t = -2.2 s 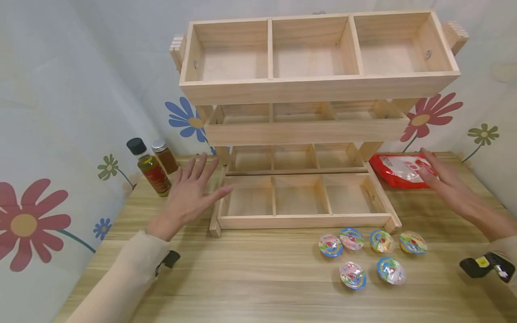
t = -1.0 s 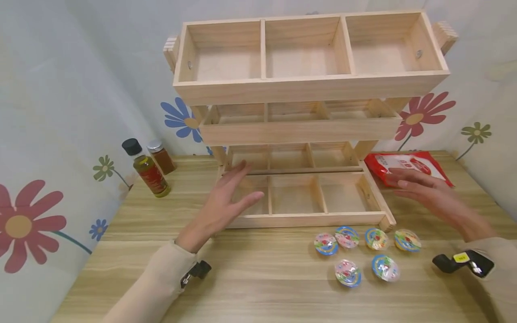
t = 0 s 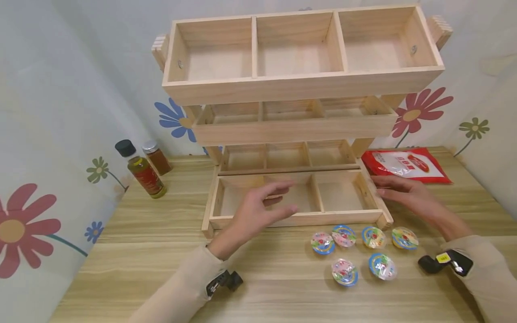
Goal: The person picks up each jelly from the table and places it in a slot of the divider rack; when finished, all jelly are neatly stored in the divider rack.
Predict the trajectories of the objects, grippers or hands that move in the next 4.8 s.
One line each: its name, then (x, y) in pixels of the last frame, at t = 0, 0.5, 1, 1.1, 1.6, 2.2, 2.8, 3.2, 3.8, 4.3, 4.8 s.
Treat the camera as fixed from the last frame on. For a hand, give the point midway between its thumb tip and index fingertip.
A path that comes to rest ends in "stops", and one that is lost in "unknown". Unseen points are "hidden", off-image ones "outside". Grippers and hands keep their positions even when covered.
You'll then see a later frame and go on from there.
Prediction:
left hand: (290, 195) (306, 215) (314, 225) (315, 225) (318, 229) (319, 239) stops

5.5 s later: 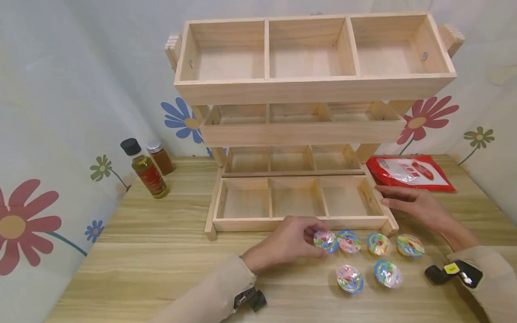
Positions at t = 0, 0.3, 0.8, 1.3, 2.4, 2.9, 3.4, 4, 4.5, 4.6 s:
pink jelly cup with blue-rimmed lid: (326, 240) (330, 231) (346, 207) (353, 189) (360, 183) (358, 185) (356, 188) stops
left hand: (322, 242) (327, 232) (342, 208) (349, 190) (354, 183) (351, 184) (351, 187) (351, 190) stops

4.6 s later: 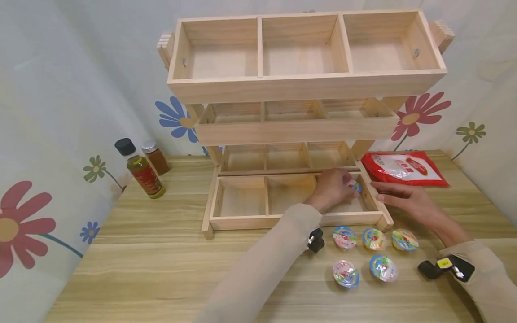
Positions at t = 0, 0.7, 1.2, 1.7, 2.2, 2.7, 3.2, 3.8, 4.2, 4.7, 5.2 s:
left hand: (348, 188) (349, 190) (352, 214) (347, 224) (345, 230) (344, 232) stops

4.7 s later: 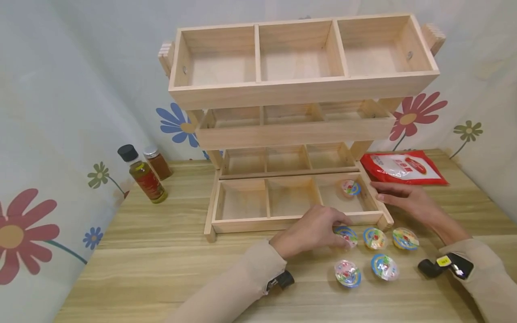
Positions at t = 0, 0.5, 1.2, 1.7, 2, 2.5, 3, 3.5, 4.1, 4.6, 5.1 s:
pink jelly cup with blue-rimmed lid: (346, 236) (345, 237) (347, 237) (355, 205) (355, 197) (357, 198) (358, 200) stops
left hand: (343, 233) (343, 233) (345, 236) (354, 205) (354, 198) (356, 197) (357, 200) (356, 199) (357, 201) (350, 200) (351, 238)

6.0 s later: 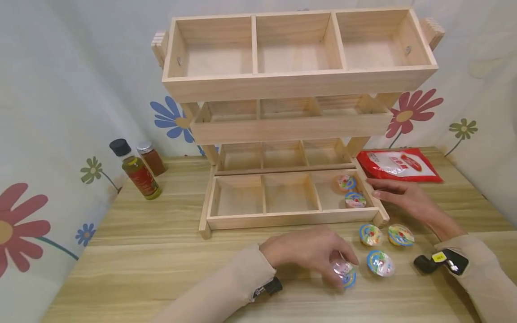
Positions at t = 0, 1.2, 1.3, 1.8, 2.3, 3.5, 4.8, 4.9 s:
pink jelly cup with blue-rimmed lid: (344, 273) (327, 224) (322, 216) (307, 185) (302, 181) (302, 187) stops
left hand: (341, 273) (324, 225) (320, 218) (308, 187) (301, 180) (299, 190) (298, 186) (298, 185)

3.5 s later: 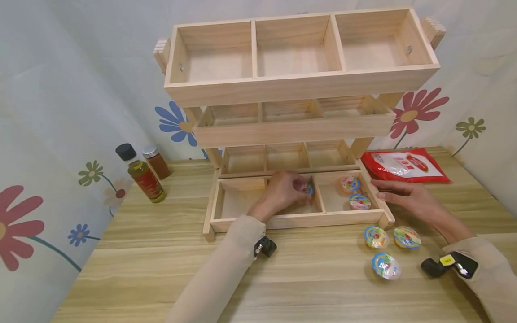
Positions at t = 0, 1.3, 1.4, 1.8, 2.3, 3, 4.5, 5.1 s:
left hand: (302, 192) (301, 188) (301, 186) (308, 187) (337, 206) (377, 240) (385, 263) (380, 265)

